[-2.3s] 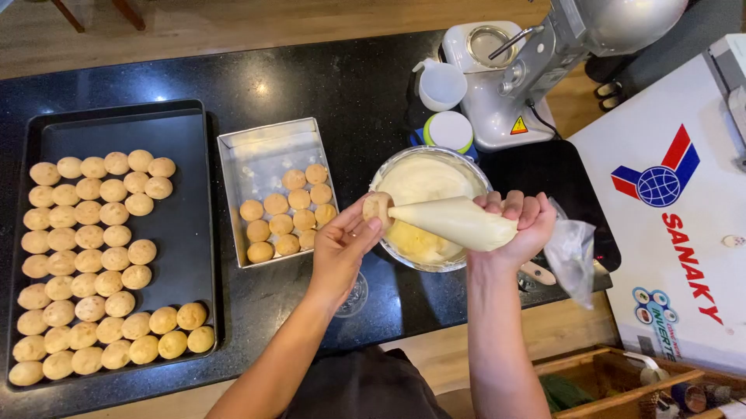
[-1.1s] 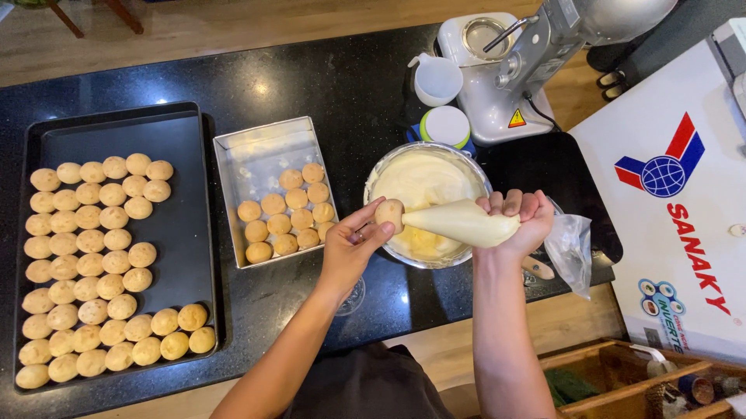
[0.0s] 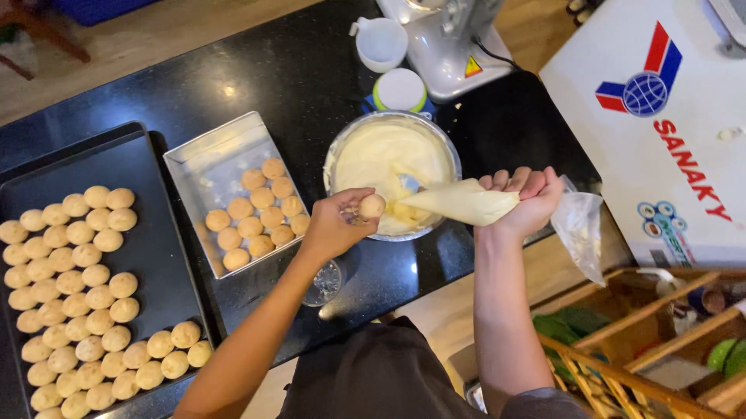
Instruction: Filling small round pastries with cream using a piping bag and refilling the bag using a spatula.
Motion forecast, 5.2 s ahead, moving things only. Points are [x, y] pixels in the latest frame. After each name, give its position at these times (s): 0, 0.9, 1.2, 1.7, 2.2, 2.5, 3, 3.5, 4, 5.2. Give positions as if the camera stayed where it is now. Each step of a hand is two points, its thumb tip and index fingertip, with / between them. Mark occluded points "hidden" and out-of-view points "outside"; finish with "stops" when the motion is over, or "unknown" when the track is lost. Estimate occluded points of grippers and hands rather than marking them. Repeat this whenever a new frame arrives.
cream-filled piping bag: [484, 203] [508, 218] [501, 206] [494, 212] [495, 212] [493, 211] [495, 214] [499, 225] [499, 260] [496, 231]
small round pastry: [372, 207] [236, 190] [227, 194] stops
left hand: [375, 219]/[370, 189] [247, 195]/[231, 178] [197, 153]/[224, 134] [248, 122]/[285, 99] [283, 97]/[312, 97] [304, 91]/[313, 87] [347, 107]/[345, 72] [353, 164]/[342, 172] [307, 205]/[294, 190] [290, 122]/[284, 139]
right hand: [551, 170]/[525, 199] [575, 194]/[554, 216] [568, 179]/[543, 205] [563, 181]/[539, 210] [560, 182]/[538, 210] [558, 181]/[536, 209] [559, 184]/[537, 213] [564, 198]/[541, 226] [568, 244]/[542, 273] [561, 203]/[538, 235]

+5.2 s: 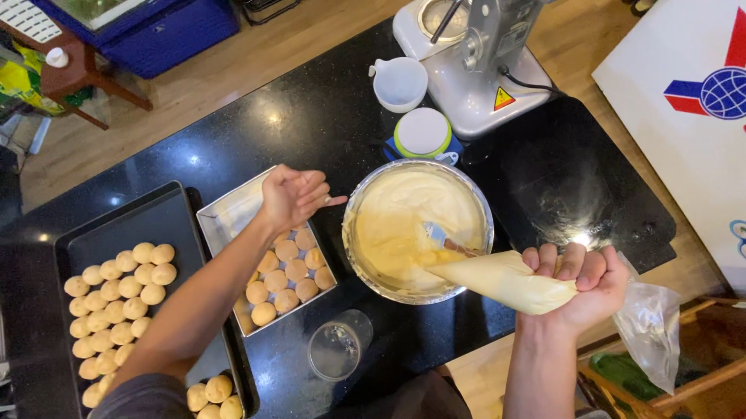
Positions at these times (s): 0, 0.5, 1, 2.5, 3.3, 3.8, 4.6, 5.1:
cream-filled piping bag: [530, 283] [535, 283] [535, 280] [375, 186] [481, 237] [491, 245] [515, 294] [465, 257]
small round pastry: [159, 355] [159, 355] [159, 355] [159, 355] [159, 355] [165, 349] [244, 289] [348, 253]
left hand: [301, 172]/[297, 188] [313, 167]/[315, 179] [321, 172]/[323, 182] [370, 150]/[385, 126] [219, 300]/[203, 293] [188, 345]/[164, 343] [251, 289]/[250, 285] [341, 256]/[350, 230]
right hand: [613, 251]/[582, 292] [613, 251]/[586, 287] [611, 247]/[585, 285] [398, 175]/[388, 165] [517, 195]/[481, 218] [551, 229]/[513, 231] [617, 302]/[544, 290] [559, 232]/[497, 257]

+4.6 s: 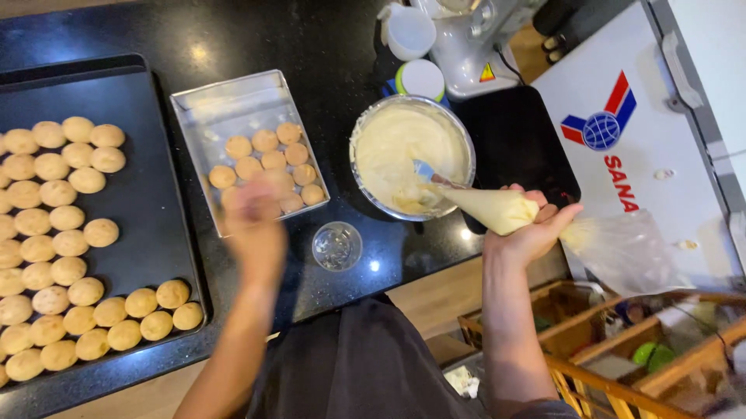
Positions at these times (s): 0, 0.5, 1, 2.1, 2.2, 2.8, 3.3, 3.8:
cream-filled piping bag: [513, 212] [494, 175] [490, 174] [479, 172] [477, 172] [475, 174] [507, 179] [509, 190]
small round pastry: [268, 186] [403, 158] [408, 169] [407, 168] [406, 168] [402, 168] [409, 186] [323, 163]
left hand: [269, 190]/[266, 187] [388, 164]/[391, 145] [406, 182]/[399, 153] [407, 180]/[397, 157] [405, 180]/[395, 157] [404, 182]/[393, 156] [401, 201]/[413, 172] [319, 182]/[326, 155]
right hand: [583, 213]/[540, 205] [566, 159]/[524, 172] [544, 138]/[517, 169] [520, 136]/[507, 162] [520, 136]/[506, 163] [517, 144]/[503, 166] [559, 160]/[537, 181] [560, 172]/[540, 187]

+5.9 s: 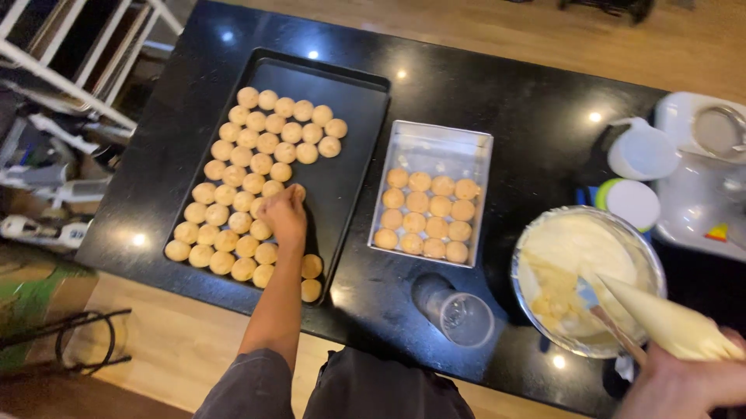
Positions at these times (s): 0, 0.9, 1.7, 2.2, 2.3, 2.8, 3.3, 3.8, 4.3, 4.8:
cream-filled piping bag: hidden [669, 339] [654, 331] [645, 332] [644, 334] [664, 346] [685, 394] [674, 365] [665, 347] [619, 306]
small round pastry: [296, 193] [573, 275] [576, 280] [572, 281] [573, 281] [564, 281] [444, 167] [459, 177] stops
small round pastry: [329, 147] [329, 147] [329, 147] [329, 147] [329, 147] [329, 147] [329, 147] [329, 147] [316, 146] [399, 177]
left hand: [304, 189]/[298, 183] [552, 279]/[555, 251] [568, 288]/[561, 256] [567, 284]/[563, 259] [565, 281]/[564, 261] [552, 291]/[556, 263] [457, 172]/[439, 161] [404, 156]/[394, 152] [320, 146]/[314, 142] [398, 178]/[395, 167]

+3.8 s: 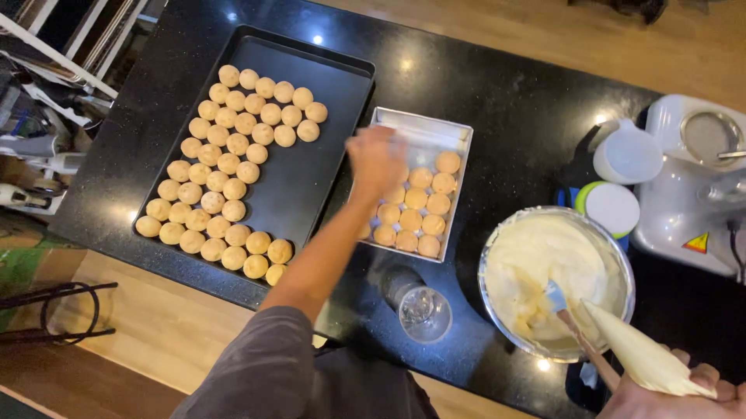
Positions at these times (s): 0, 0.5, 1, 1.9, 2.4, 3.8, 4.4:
cream-filled piping bag: [659, 367] [651, 347] [605, 303] [616, 314] [621, 315] [607, 320] [658, 370]
small round pastry: [308, 130] [315, 125] [396, 161] [540, 271] [548, 273] [543, 278] [542, 311]
left hand: [402, 140]/[392, 135] [319, 125]/[314, 122] [392, 161]/[390, 149] [527, 277]/[533, 238] [535, 278]/[539, 241] [529, 283]/[532, 251] [520, 313]/[538, 292]
right hand: outside/[708, 400] [739, 363]/[697, 378] [704, 307]/[650, 312] outside/[677, 332] [736, 299]/[678, 324] [695, 314]/[653, 329] outside/[712, 399]

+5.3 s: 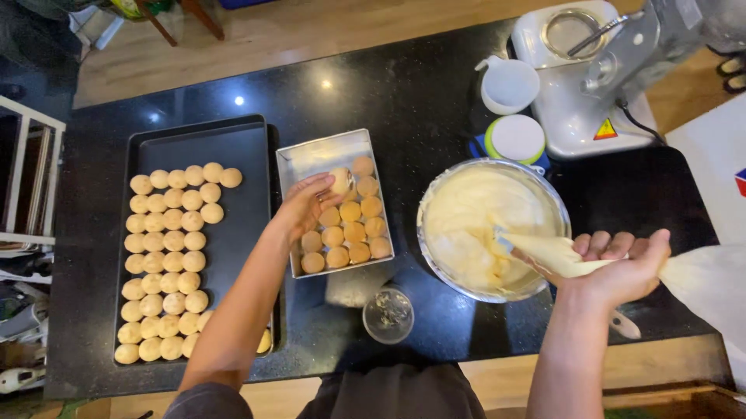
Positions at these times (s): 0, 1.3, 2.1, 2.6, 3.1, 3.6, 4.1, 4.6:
cream-filled piping bag: [577, 258] [565, 269] [549, 248] [454, 183] [483, 183] [554, 275] [595, 327] [569, 275]
small round pastry: [339, 180] [441, 273] [338, 167] [328, 175] stops
small round pastry: [231, 178] [231, 178] [231, 178] [231, 178] [231, 178] [240, 177] [247, 176] [284, 172]
left hand: [329, 181]/[334, 176] [429, 282]/[446, 264] [341, 164]/[332, 159] [468, 146]/[497, 145] [498, 178]/[532, 173] [271, 167]/[266, 143] [247, 184]/[243, 175] [291, 173]/[290, 169]
right hand: [672, 238]/[630, 263] [661, 248]/[618, 274] [613, 201]/[586, 223] [459, 191]/[447, 179] [463, 208]/[492, 187] [600, 249]/[575, 256] [632, 320]/[579, 306] [672, 276]/[597, 282]

